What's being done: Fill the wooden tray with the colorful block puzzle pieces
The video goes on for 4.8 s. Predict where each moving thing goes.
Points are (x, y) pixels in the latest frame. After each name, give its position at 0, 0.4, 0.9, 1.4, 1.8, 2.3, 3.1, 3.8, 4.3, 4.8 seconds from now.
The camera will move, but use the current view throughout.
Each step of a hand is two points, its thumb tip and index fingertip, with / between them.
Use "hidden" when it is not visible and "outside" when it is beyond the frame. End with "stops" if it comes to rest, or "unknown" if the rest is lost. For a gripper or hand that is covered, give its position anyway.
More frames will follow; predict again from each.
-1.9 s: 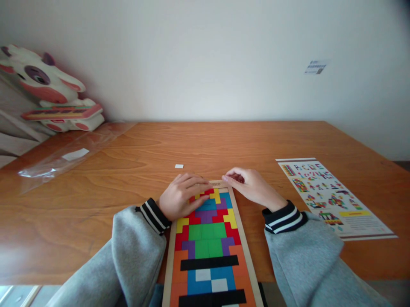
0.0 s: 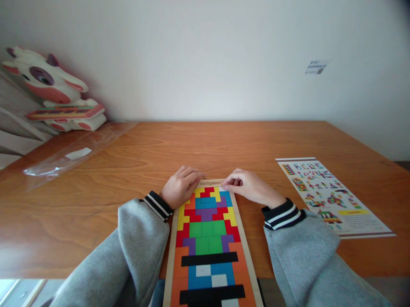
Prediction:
wooden puzzle tray: (209, 240) (209, 240) (208, 242) (207, 212) (204, 195) (204, 191) (209, 186) (209, 186) (209, 186) (224, 178)
bunch of colorful puzzle pieces: (209, 237) (209, 237) (208, 239) (207, 210) (204, 193) (203, 189) (209, 186) (209, 186) (209, 186) (223, 178)
small white square puzzle piece: (224, 188) (227, 151) stops
left hand: (199, 179)/(206, 177) (196, 178)/(204, 176) (178, 216)/(186, 208) (177, 225)/(182, 202) (174, 212)/(177, 193) (178, 232)/(174, 203) (172, 225)/(173, 209) (173, 226)/(177, 208) (179, 230)/(183, 211) (196, 228)/(198, 208)
right hand: (222, 186)/(222, 186) (221, 181)/(223, 183) (241, 214)/(233, 200) (235, 221)/(228, 205) (236, 210)/(229, 195) (229, 231)/(235, 205) (235, 230)/(237, 208) (232, 232)/(242, 203) (232, 232)/(241, 203) (267, 212)/(257, 195)

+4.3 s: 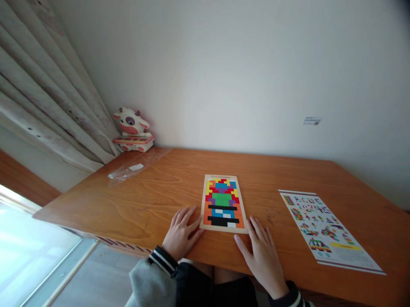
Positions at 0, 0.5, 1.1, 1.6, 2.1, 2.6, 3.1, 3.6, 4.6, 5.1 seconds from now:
wooden puzzle tray: (222, 201) (233, 196) (211, 176) (189, 190) (192, 192) (190, 192) (176, 187) (177, 187) (233, 187) (232, 197)
bunch of colorful puzzle pieces: (222, 201) (232, 196) (209, 183) hidden hidden hidden (191, 207) (191, 207) (191, 207) (184, 189)
left hand: (199, 229)/(203, 217) (211, 230)/(213, 216) (168, 212)/(171, 206) (166, 213)/(167, 205) (200, 221)/(189, 197) (191, 218)/(183, 199) (175, 213)/(167, 195) (166, 194)/(162, 191) (241, 223)/(248, 212) (182, 204)/(178, 191)
right hand: (237, 239)/(244, 218) (262, 226)/(257, 213) (204, 206)/(212, 189) (174, 218)/(179, 205) (209, 216)/(214, 202) (200, 189)/(206, 181) (187, 182)/(191, 176) (191, 191)/(192, 186) (244, 193)/(238, 194) (239, 200)/(239, 196)

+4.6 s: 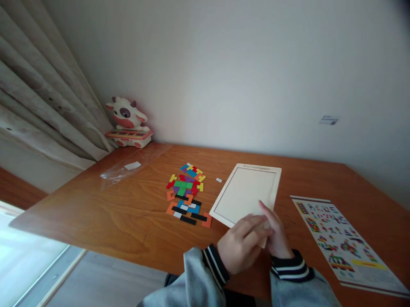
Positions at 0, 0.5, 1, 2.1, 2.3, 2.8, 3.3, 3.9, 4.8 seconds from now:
wooden puzzle tray: (247, 197) (242, 205) (231, 204) (234, 209) stops
left hand: (260, 243)/(270, 232) (186, 211)/(182, 196) (186, 223)/(181, 200) (208, 232)/(213, 224) (206, 231)/(212, 223) (205, 228)/(209, 221) (200, 222)/(194, 207) (198, 224)/(193, 207) (193, 225)/(190, 211)
right hand: (261, 204)/(250, 202) (251, 209)/(250, 204) (242, 206)/(245, 197) (247, 231)/(254, 214) (246, 236)/(252, 216) (248, 243)/(252, 225) (247, 243)/(250, 223) (245, 247)/(254, 224) (247, 251)/(247, 229)

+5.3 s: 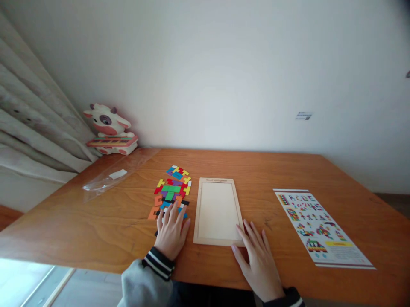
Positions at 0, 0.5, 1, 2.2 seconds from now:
left hand: (185, 219)/(185, 207) (192, 184)/(190, 178) (190, 183)/(191, 182) (188, 187)/(189, 183)
right hand: (235, 247)/(236, 225) (235, 245)/(236, 225) (235, 244)/(236, 224) (237, 227)/(240, 213)

